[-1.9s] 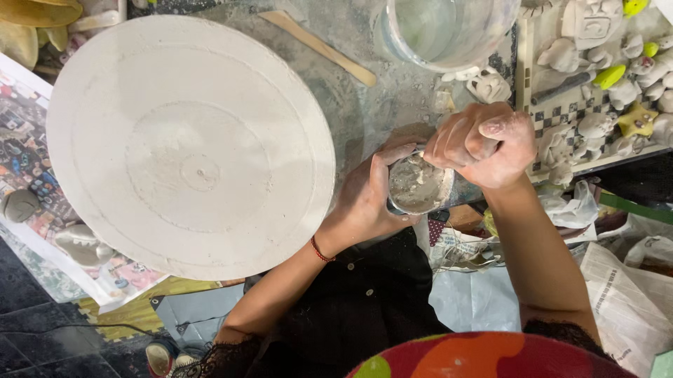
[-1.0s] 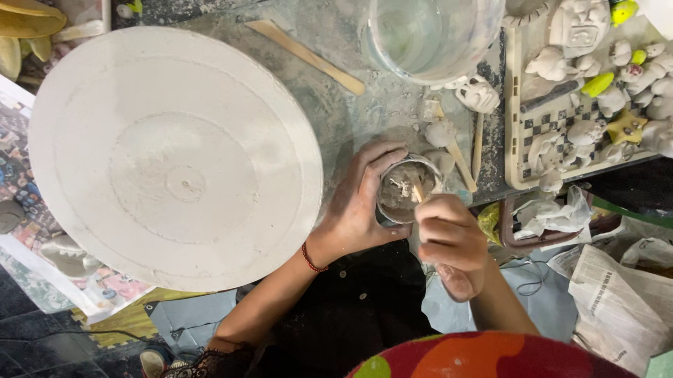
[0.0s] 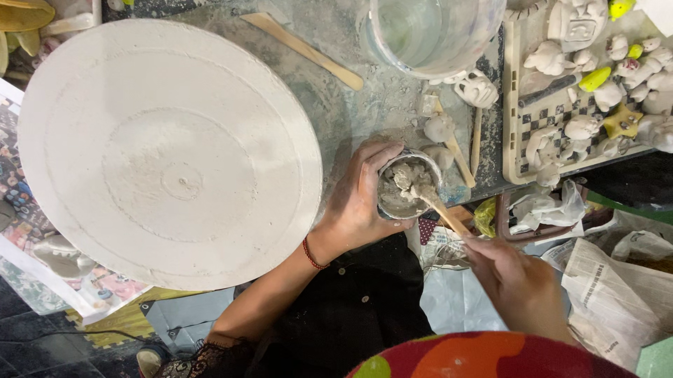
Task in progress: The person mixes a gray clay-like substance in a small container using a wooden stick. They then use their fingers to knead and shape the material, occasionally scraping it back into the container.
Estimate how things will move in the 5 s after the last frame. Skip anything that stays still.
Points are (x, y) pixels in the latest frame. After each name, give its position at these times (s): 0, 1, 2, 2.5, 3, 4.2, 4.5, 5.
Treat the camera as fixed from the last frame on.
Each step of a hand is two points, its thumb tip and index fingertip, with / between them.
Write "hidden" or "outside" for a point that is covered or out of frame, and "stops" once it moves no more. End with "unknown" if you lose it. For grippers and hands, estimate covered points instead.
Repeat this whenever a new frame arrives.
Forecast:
wooden mixing stick: (448, 216) (423, 204) (432, 209) (432, 204) (470, 221) (491, 197) (463, 242) (420, 234)
left hand: (414, 220)/(395, 148) (415, 215)/(389, 151) (419, 214)/(393, 147) (425, 213)/(377, 157) (416, 217)/(394, 149) (422, 215)/(394, 147) (423, 212)/(377, 159) (424, 216)/(375, 163)
right hand: (464, 259)/(473, 239) (425, 235)/(424, 212) (462, 255)/(445, 220) (430, 237)/(434, 219) (467, 239)/(483, 220) (522, 190)/(506, 194) (490, 256)/(482, 243) (417, 256)/(427, 245)

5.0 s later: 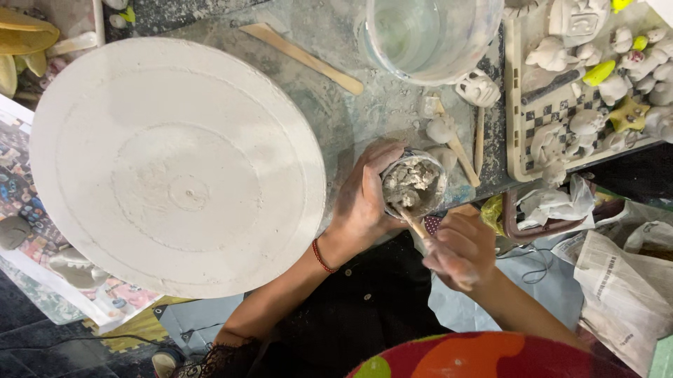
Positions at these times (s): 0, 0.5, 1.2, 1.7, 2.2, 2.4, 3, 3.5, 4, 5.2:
wooden mixing stick: (423, 233) (440, 211) (430, 218) (436, 197) (432, 207) (422, 204) (421, 208) (425, 200) stops
left hand: (426, 216)/(373, 167) (422, 207)/(384, 145) (428, 210)/(372, 168) (427, 209)/(375, 155) (428, 211)/(377, 153) (419, 216)/(395, 153) (425, 216)/(375, 162) (418, 214)/(393, 146) (421, 218)/(398, 150) (420, 211)/(392, 149)
right hand: (421, 255)/(430, 244) (469, 223)/(459, 214) (424, 232)/(432, 224) (481, 228)/(472, 229) (506, 259)/(491, 267) (476, 255)/(472, 257) (502, 282)/(454, 277) (483, 259)/(461, 261) (495, 254)/(464, 257) (505, 276)/(463, 255)

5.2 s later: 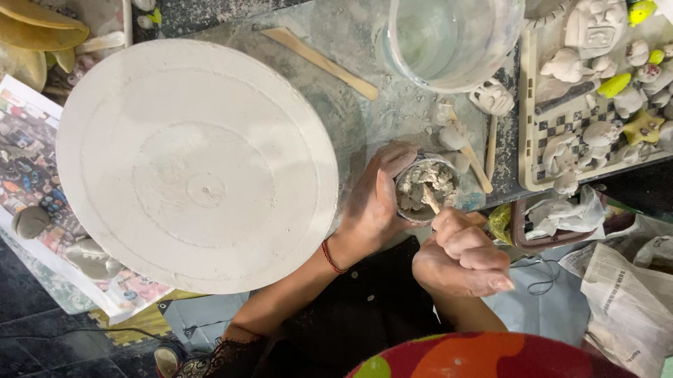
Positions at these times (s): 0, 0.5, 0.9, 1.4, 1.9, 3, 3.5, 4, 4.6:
wooden mixing stick: (433, 203) (438, 202) (425, 205) (432, 200) (413, 216) (411, 209) (445, 215) (413, 208) (417, 205)
left hand: (428, 216)/(402, 154) (432, 214)/(405, 150) (430, 211)/(406, 155) (432, 220)/(407, 153) (424, 201)/(406, 154) (403, 181)/(406, 155) (439, 217)/(410, 150) (418, 190)/(407, 150) (434, 211)/(400, 160)
right hand: (511, 283)/(469, 262) (508, 260)/(472, 249) (469, 272)/(449, 265) (502, 261)/(468, 267) (433, 291)/(429, 283) (395, 278)/(407, 275) (541, 288)/(487, 292) (429, 251)/(429, 263) (453, 271)/(451, 265)

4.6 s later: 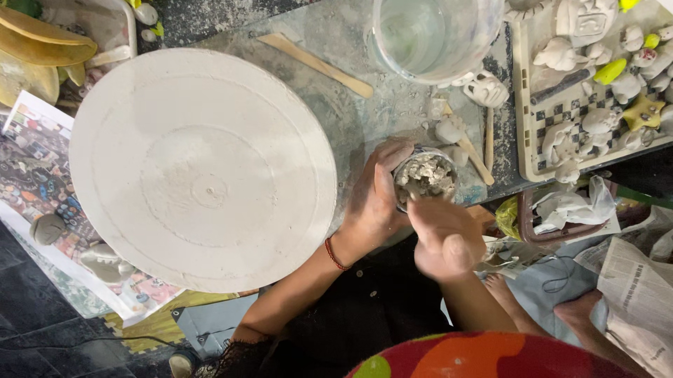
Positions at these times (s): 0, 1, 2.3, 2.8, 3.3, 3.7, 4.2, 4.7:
wooden mixing stick: (413, 197) (418, 194) (424, 205) (419, 203) (434, 185) (427, 193) (434, 196) (413, 190)
left hand: (432, 204)/(393, 153) (425, 209)/(399, 146) (437, 215)/(388, 163) (429, 206)/(409, 140) (435, 200)/(391, 142) (432, 197)/(394, 147) (434, 208)/(401, 146) (424, 207)/(400, 147)
right hand: (450, 259)/(450, 256) (449, 221)/(445, 232) (500, 262)/(477, 261) (454, 256)/(442, 253) (529, 214)/(498, 233) (487, 236)/(459, 240) (519, 244)/(476, 245) (437, 230)/(434, 231)

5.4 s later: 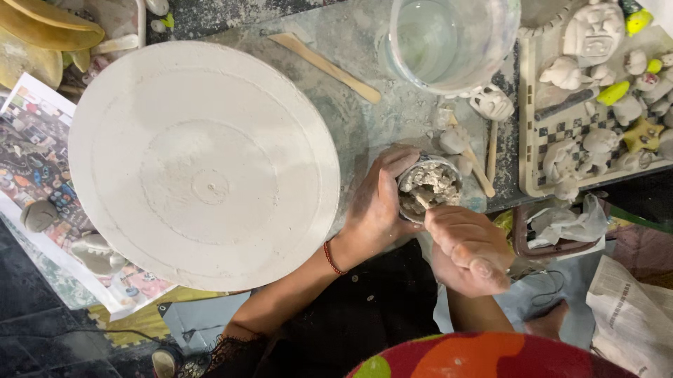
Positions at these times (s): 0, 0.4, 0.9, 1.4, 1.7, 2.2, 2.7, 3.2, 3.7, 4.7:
wooden mixing stick: (425, 204) (425, 199) (435, 197) (413, 216) (449, 205) (414, 222) (464, 219) (437, 201) (477, 213) (473, 176)
left hand: (435, 223)/(410, 155) (436, 215)/(410, 152) (437, 215)/(401, 148) (437, 219)/(386, 163) (435, 219)/(388, 167) (400, 186)/(418, 156) (433, 222)/(415, 154) (435, 219)/(418, 155) (438, 219)/(412, 152) (431, 220)/(425, 154)
right hand: (483, 265)/(471, 265) (488, 255)/(486, 251) (475, 226)/(456, 242) (423, 240)/(419, 252) (577, 252)/(517, 258) (402, 284)/(419, 276) (574, 261)/(536, 272) (489, 253)/(475, 255) (531, 295)/(516, 290) (562, 176)/(540, 198)

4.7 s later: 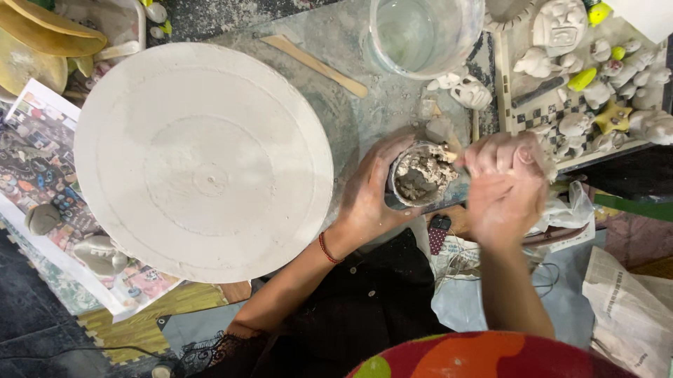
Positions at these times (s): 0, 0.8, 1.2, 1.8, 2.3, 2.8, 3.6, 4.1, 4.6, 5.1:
wooden mixing stick: (451, 158) (421, 183) (426, 200) (440, 216) (472, 200) (453, 174) (444, 188) (469, 206) (510, 179) (496, 181)
right hand: (529, 148)/(513, 172) (436, 231)/(440, 244) (415, 259)/(420, 250) (441, 284)/(449, 280) (528, 270)/(543, 267) (458, 196)/(467, 196) (468, 195)/(478, 187) (495, 222)/(500, 219) (542, 205)/(548, 196) (532, 201)/(530, 184)

